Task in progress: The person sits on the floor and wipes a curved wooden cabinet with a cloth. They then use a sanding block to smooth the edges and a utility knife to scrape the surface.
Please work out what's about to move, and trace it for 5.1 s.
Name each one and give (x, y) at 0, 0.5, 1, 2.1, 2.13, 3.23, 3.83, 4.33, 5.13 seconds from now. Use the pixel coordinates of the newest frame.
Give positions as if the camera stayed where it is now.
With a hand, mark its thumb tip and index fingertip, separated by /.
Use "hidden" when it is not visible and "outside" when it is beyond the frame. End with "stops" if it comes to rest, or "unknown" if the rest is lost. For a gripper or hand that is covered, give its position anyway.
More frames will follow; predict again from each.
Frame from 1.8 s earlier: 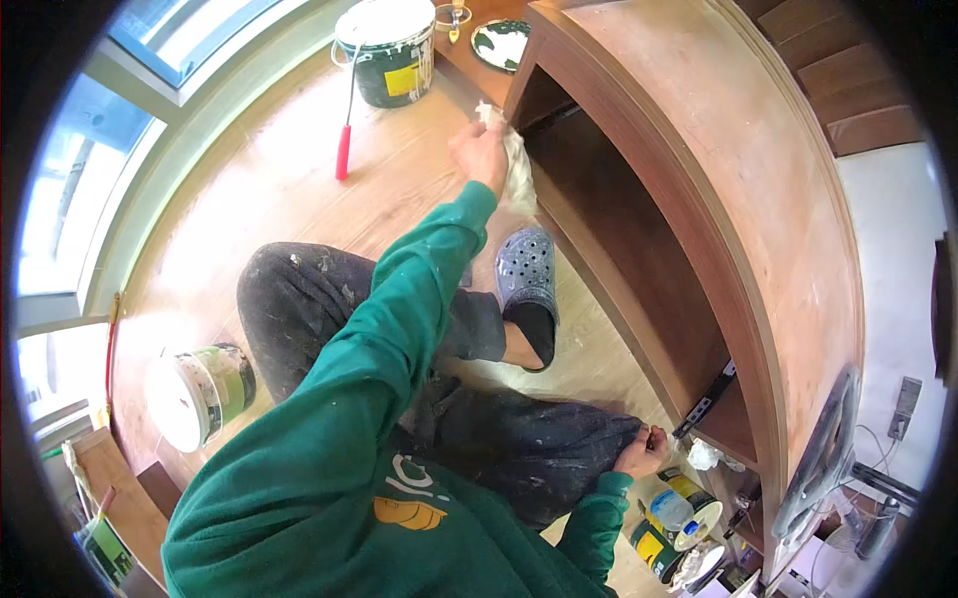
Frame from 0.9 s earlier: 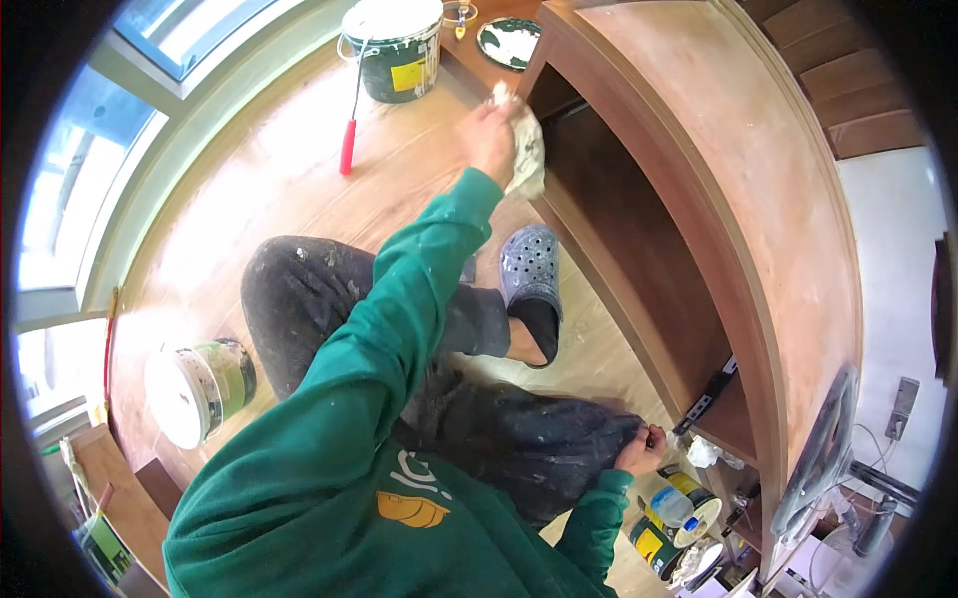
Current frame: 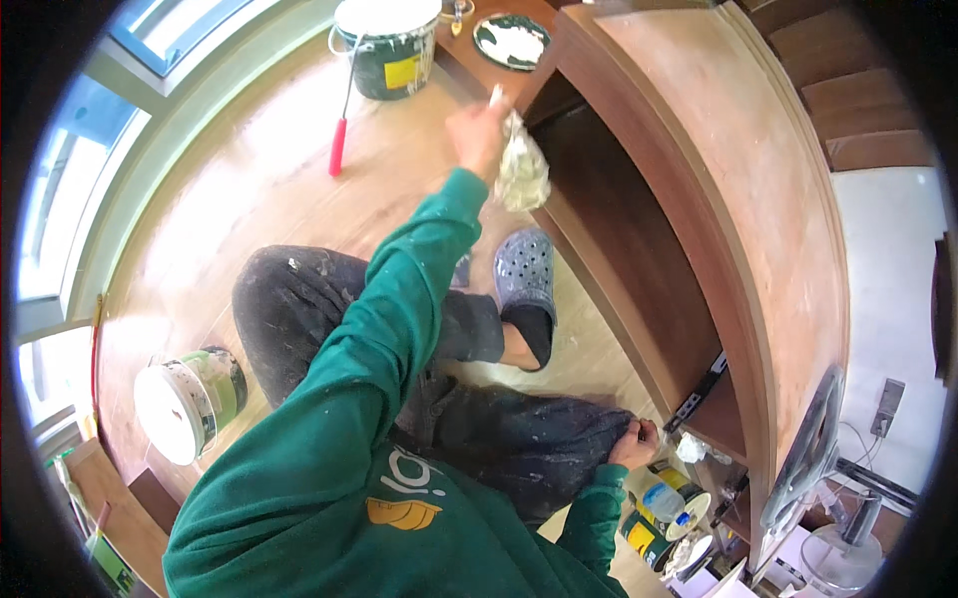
stained white cloth: (521, 161) (513, 165) (551, 132) (526, 155) (534, 143) (538, 133) (544, 134) (528, 164) (496, 175)
left hand: (498, 107)/(494, 114) (502, 111)/(497, 108) (517, 107)/(509, 103) (511, 112)/(506, 112) (517, 109)/(511, 108) (520, 94)/(508, 92) (522, 93)/(510, 101) (509, 115)/(495, 125) (282, 149)/(291, 155)
right hand: (637, 417)/(643, 417) (636, 419)/(642, 421) (537, 511)/(532, 512) (532, 499)/(525, 501) (531, 499)/(525, 502) (530, 499)/(523, 503) (525, 505)/(516, 511) (516, 519)/(508, 526) (534, 139)/(539, 140)

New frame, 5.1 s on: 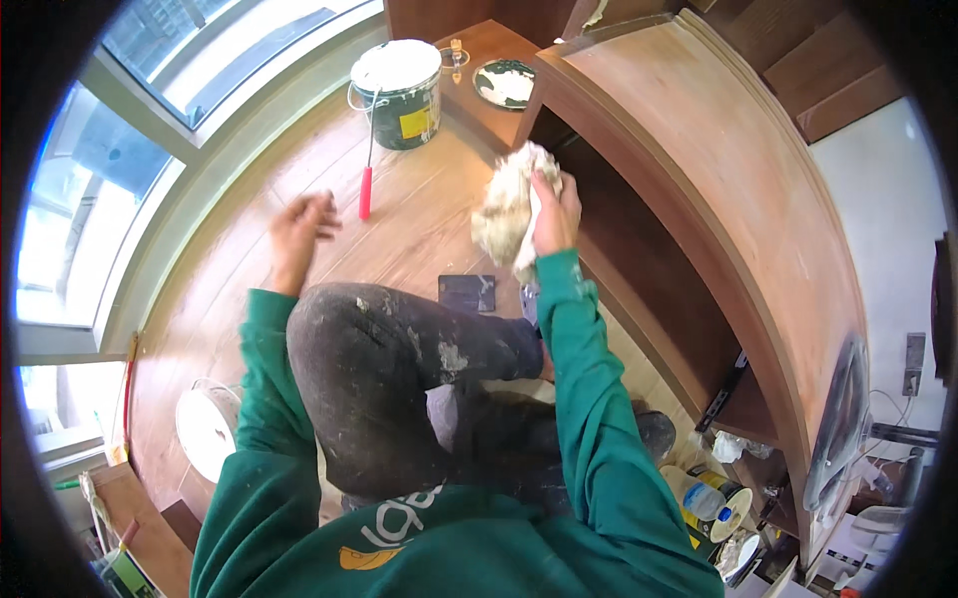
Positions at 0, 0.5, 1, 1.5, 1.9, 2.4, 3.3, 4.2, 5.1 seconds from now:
stained white cloth: (510, 206) (522, 141) (519, 199) (518, 146) (521, 217) (519, 150) (503, 145) (577, 342) (604, 463)
left hand: (324, 194)/(331, 201) (366, 265)/(360, 272) (359, 266)/(354, 272) (365, 267)/(358, 273) (364, 267)/(358, 271) (365, 267)/(359, 273) (365, 268)/(358, 272) (406, 168)/(415, 169) (538, 99)/(554, 111)
right hand: (538, 171)/(543, 172) (541, 112)/(561, 121) (548, 172)/(548, 175) (553, 103)/(556, 104) (542, 174)/(546, 169) (560, 103)/(569, 105) (559, 105)/(559, 106) (612, 302)/(607, 290) (644, 444)/(643, 433)

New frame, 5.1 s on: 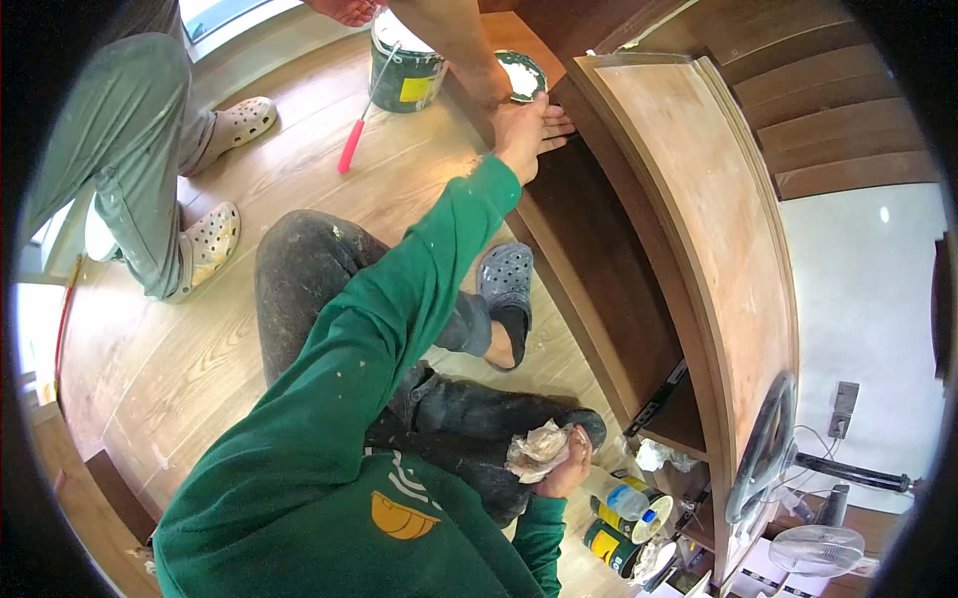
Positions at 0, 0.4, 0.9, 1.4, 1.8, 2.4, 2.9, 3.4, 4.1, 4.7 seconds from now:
stained white cloth: (537, 451) (538, 449) (537, 446) (535, 443) (533, 439) (530, 434) (542, 401) (506, 233) (551, 107) (542, 100)
left hand: (549, 95)/(557, 110) (565, 110)/(557, 103) (550, 94)/(540, 93) (555, 99)/(553, 113) (549, 83)/(555, 105) (548, 86)/(552, 103) (553, 173)/(555, 193) (509, 241)/(505, 242) (557, 119)/(557, 109) (543, 117)/(546, 103)
right hand: (579, 437)/(578, 427) (577, 434)/(576, 422) (576, 431)/(576, 420) (573, 427)/(573, 418) (573, 426)/(573, 415) (569, 419)/(569, 410) (590, 389)/(583, 368) (574, 290)/(535, 272) (588, 404)/(594, 406) (590, 407)/(596, 408)

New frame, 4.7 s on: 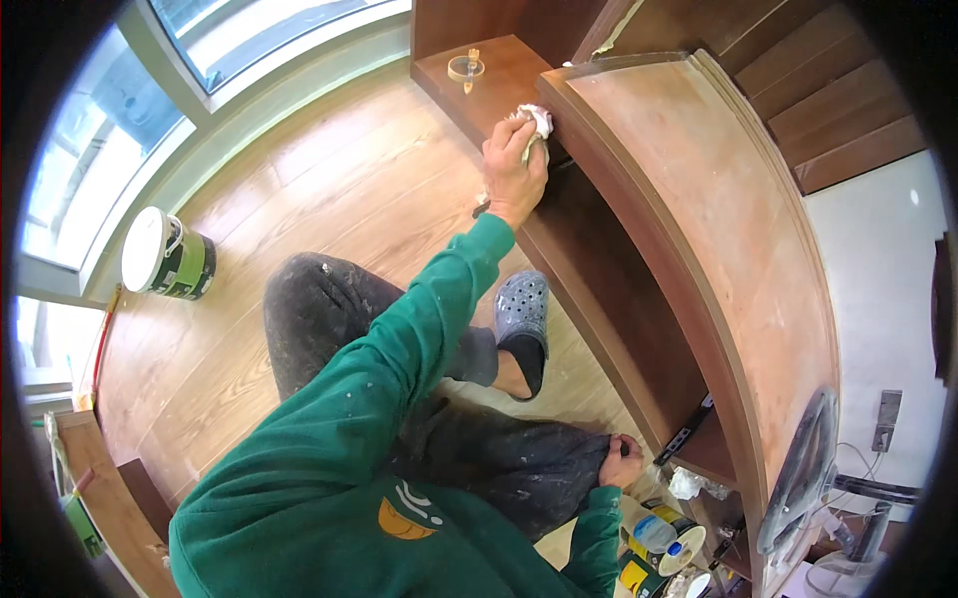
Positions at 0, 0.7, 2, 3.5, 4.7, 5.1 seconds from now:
stained white cloth: (533, 126) (535, 135) (536, 129) (548, 117) (454, 161) (462, 163)
left hand: (536, 143)/(536, 128) (539, 143)/(538, 128) (538, 143)/(534, 131) (550, 133)/(549, 114) (429, 125)/(430, 132) (452, 128)/(452, 132)
right hand: (617, 437)/(624, 439) (614, 441)/(622, 441) (615, 443)/(622, 442) (614, 442)/(621, 442) (551, 370)/(557, 364) (524, 325)/(527, 319)

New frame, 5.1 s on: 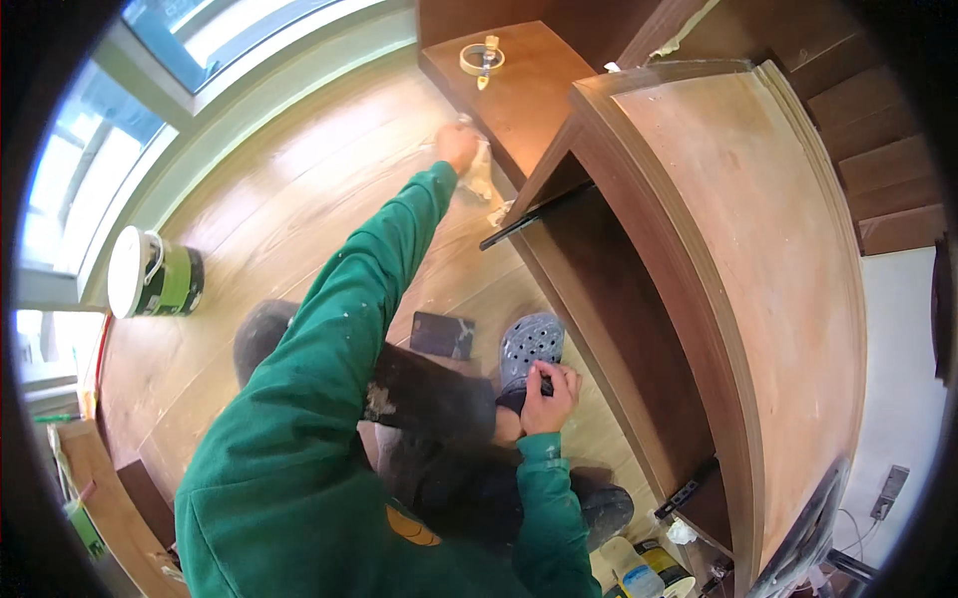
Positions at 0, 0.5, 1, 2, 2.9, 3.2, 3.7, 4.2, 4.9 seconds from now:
stained white cloth: (477, 167) (456, 133) (438, 177) (596, 176) (526, 409) (542, 427) (719, 487) (699, 443) (686, 358)
left hand: (468, 127)/(468, 130) (452, 103)/(451, 103) (460, 139)/(460, 139) (591, 170)/(593, 151) (531, 339)/(532, 333) (533, 384)/(546, 356) (659, 277)/(652, 277) (660, 270)/(654, 274) (656, 255)/(654, 267)
right hand: (534, 370)/(538, 364) (533, 373)/(536, 365) (537, 370)/(539, 365) (539, 357)/(540, 355) (549, 368)/(554, 359) (546, 391)/(550, 365) (726, 472)/(737, 472) (707, 428)/(711, 431) (679, 335)/(685, 356)

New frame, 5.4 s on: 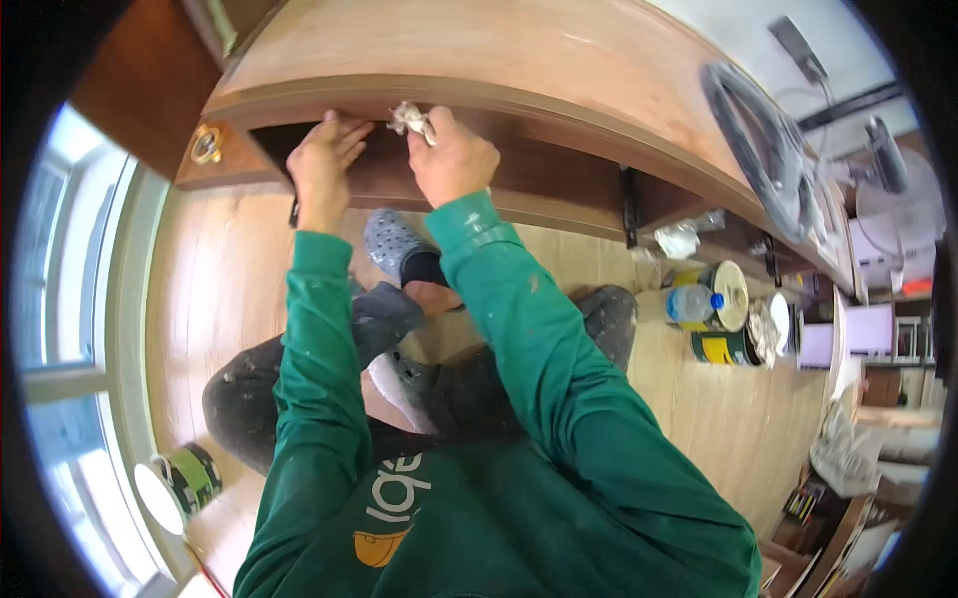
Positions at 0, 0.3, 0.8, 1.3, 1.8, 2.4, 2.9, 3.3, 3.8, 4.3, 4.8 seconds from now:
stained white cloth: (412, 123) (701, 214) (649, 183) (633, 194) (603, 193) (594, 198) (537, 263) (562, 283) stops
dark grey sanding block: (353, 287) (353, 287) (353, 287) (353, 287) (353, 287) (353, 287) (337, 285) (540, 252) (670, 188) (687, 198) (683, 194)
left hand: (331, 114)/(346, 115) (334, 112)/(355, 107) (336, 106)/(367, 116) (403, 113)/(426, 121) (319, 117)/(343, 119) (272, 179)/(286, 181) (328, 289)/(323, 267) (506, 219)/(497, 234) (416, 101)/(423, 96) (387, 108)/(392, 104) (416, 112)/(421, 107)
right hand: (422, 129)/(438, 126) (711, 198)/(718, 205) (639, 167)/(648, 181) (673, 182)/(661, 174) (628, 162)/(613, 157) (636, 164)/(618, 159) (532, 245)/(542, 239) (492, 256)/(511, 214) (597, 147)/(601, 157) (668, 176)/(649, 161) (675, 178)/(661, 169)

